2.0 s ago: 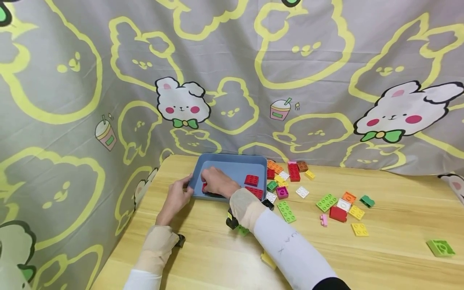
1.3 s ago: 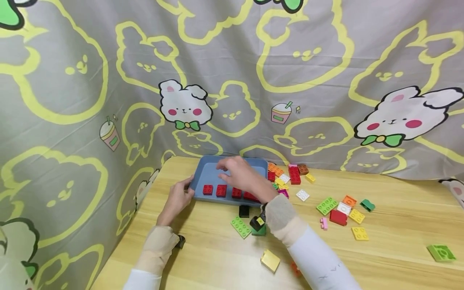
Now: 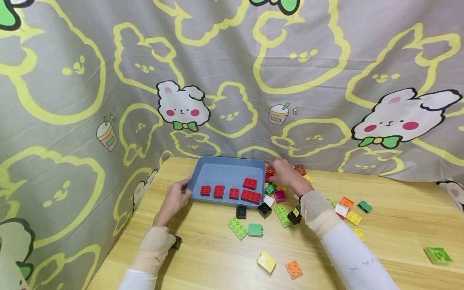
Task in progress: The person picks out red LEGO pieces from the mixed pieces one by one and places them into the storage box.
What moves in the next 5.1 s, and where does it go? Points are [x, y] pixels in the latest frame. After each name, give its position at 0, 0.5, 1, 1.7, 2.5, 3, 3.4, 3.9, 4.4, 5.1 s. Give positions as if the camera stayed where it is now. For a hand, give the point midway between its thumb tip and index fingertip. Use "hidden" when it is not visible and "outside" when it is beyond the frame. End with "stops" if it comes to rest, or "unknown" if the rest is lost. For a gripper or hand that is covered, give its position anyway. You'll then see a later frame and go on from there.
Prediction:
small square red brick: [269, 176] [269, 175] [269, 175] [271, 168] [248, 173] [236, 175] [231, 179] stops
right hand: [268, 175] [268, 180] [269, 181] [270, 172] [246, 175] [234, 177] [229, 181] [227, 178] [240, 175] [284, 174]

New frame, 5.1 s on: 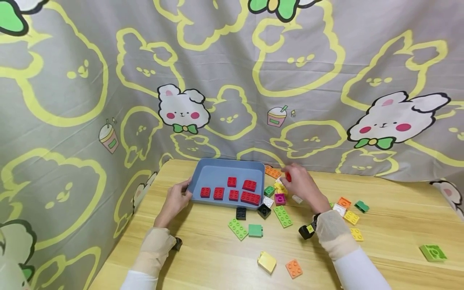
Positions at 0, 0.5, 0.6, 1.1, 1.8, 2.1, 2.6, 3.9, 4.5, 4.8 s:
long red brick: [289, 176] [289, 176] [289, 176] [288, 175] [280, 168] [270, 167] [251, 169] [211, 178] stops
right hand: [282, 175] [287, 176] [287, 177] [290, 179] [281, 171] [272, 170] [253, 172] [211, 180] [208, 177] [215, 177]

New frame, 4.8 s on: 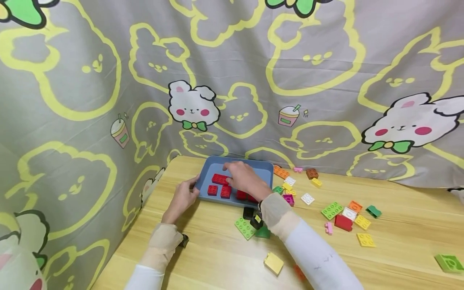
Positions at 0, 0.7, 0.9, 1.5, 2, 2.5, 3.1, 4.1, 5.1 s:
red brick with rounded edge: [344, 222] [344, 222] [344, 222] [344, 222] [344, 222] [344, 223] [341, 225] [327, 203] hidden
right hand: [223, 176] [264, 187] [283, 191] [335, 201] [349, 218] [346, 222] [337, 227] [322, 206] unknown

